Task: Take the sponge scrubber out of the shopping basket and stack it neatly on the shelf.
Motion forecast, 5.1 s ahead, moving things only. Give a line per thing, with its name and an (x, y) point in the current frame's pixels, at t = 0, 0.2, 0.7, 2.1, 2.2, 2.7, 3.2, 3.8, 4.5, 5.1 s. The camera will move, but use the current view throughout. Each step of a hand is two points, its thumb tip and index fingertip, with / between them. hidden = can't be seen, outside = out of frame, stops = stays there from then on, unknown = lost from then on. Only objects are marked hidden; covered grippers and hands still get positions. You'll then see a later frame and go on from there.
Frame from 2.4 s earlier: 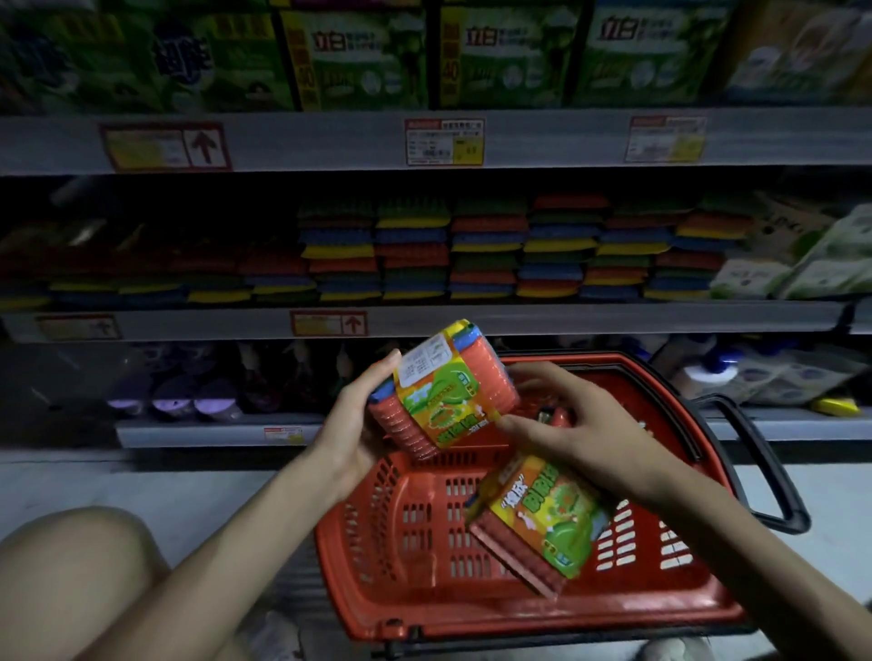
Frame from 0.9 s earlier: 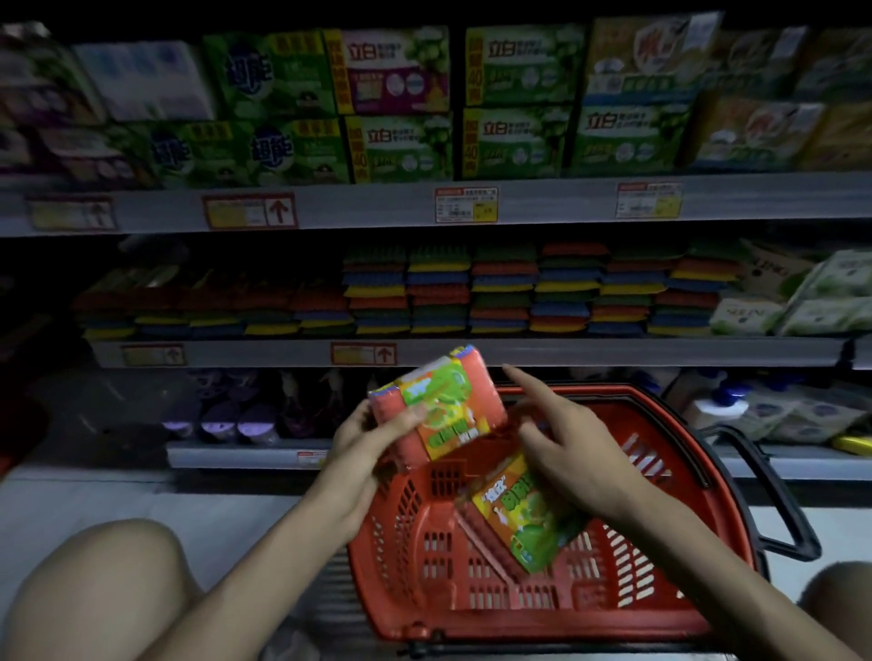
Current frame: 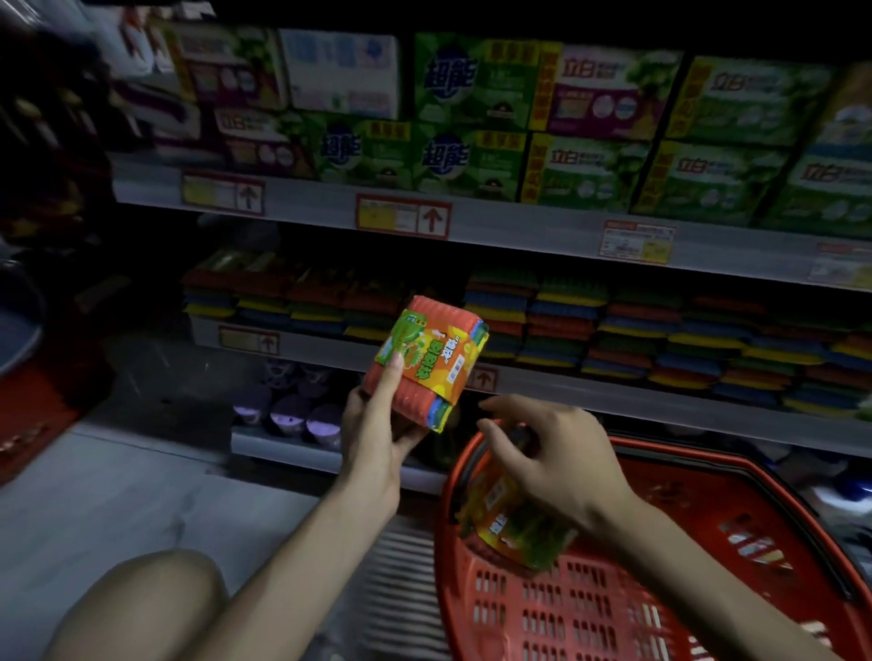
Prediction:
multicolor sponge scrubber pack: (428, 361) (411, 349) (411, 315) (427, 288) stops
multicolor sponge scrubber pack: (512, 515) (474, 479) (415, 479) (423, 405) (422, 405) (428, 413) (433, 414) (429, 423) (429, 421) (435, 428)
left hand: (399, 361)/(395, 370) (387, 349)/(380, 362) (378, 335)/(379, 343) (390, 315)/(390, 294) (391, 313)/(390, 290) (386, 317)/(390, 302) (387, 314)/(391, 301) (389, 314)/(390, 301) (394, 315)/(391, 301) (392, 333)/(403, 319)
right hand: (485, 417)/(481, 403) (445, 398)/(451, 374) (436, 397)/(437, 350) (450, 340)/(461, 308) (446, 336)/(460, 305) (453, 343)/(461, 304) (454, 339)/(465, 301) (448, 345)/(460, 305) (442, 345)/(458, 304) (449, 354)/(454, 314)

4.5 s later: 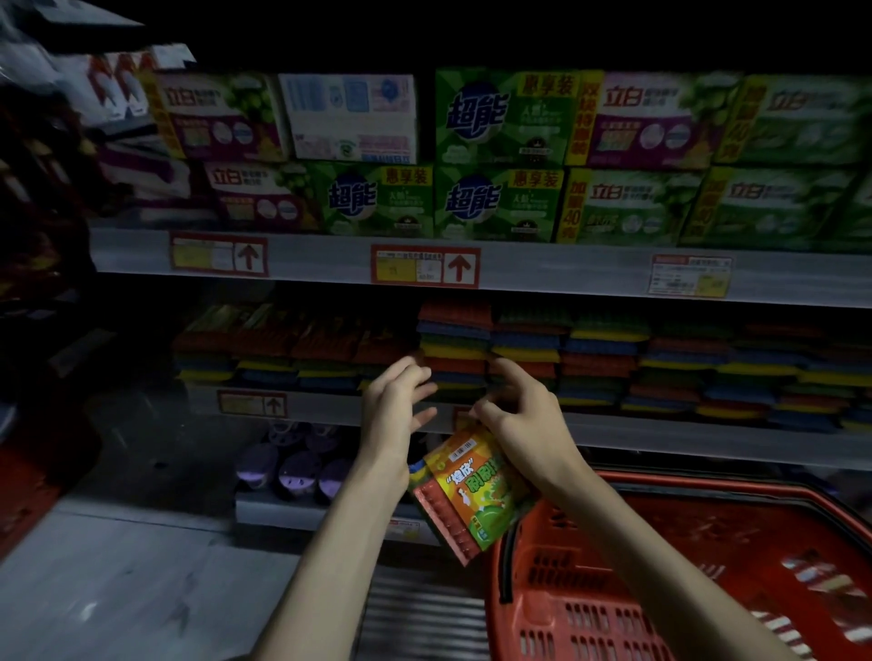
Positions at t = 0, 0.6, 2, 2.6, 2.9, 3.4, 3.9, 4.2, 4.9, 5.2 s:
multicolor sponge scrubber pack: (473, 491) (482, 499) (498, 488) (479, 469) (406, 412) (355, 371) (356, 338) (365, 336) (374, 328) (382, 323)
left hand: (421, 372)/(414, 354) (424, 395)/(432, 377) (507, 549)/(495, 474) (427, 467)/(429, 439) (341, 424)/(354, 420) (314, 395)/(304, 403) (318, 374)/(320, 369) (331, 385)/(326, 364) (348, 381)/(333, 345) (354, 380)/(335, 345)
right hand: (478, 401)/(488, 352) (488, 412)/(487, 365) (519, 458)/(504, 422) (522, 422)/(500, 420) (477, 440)/(490, 408) (372, 475)/(367, 415) (365, 434)/(382, 365) (368, 419)/(395, 351) (379, 399)/(401, 336) (380, 399)/(413, 339)

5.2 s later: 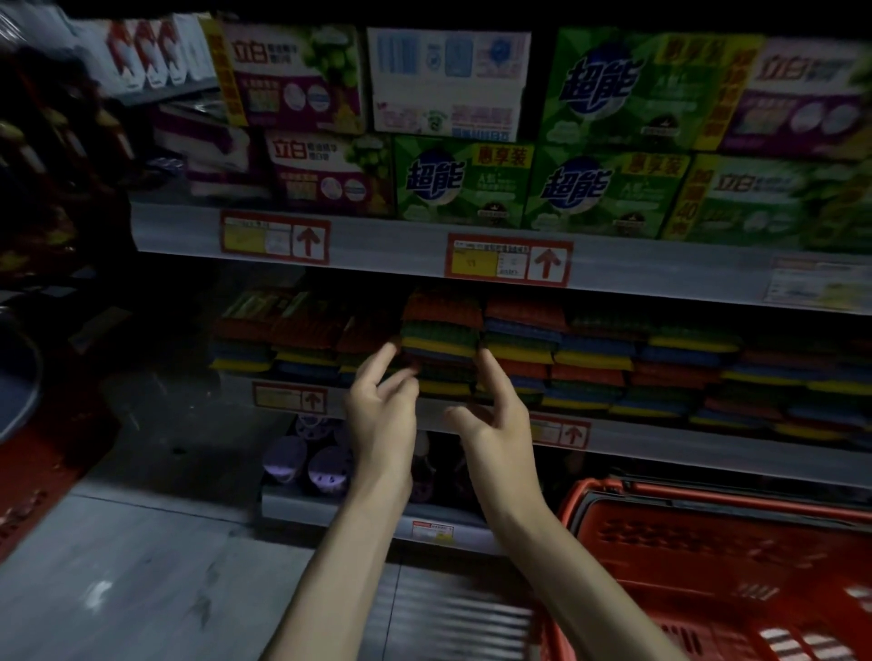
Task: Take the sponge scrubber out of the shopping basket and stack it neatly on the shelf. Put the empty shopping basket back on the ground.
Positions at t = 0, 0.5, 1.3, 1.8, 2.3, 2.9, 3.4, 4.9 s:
left hand: (410, 380)/(389, 340) (410, 379)/(388, 341) (416, 373)/(392, 339) (421, 373)/(391, 338) (512, 434)/(509, 389) outside/(652, 578) outside outside
right hand: (446, 404)/(480, 339) (447, 397)/(483, 335) (456, 401)/(475, 343) (456, 392)/(482, 338) (579, 444)/(593, 377) outside outside outside

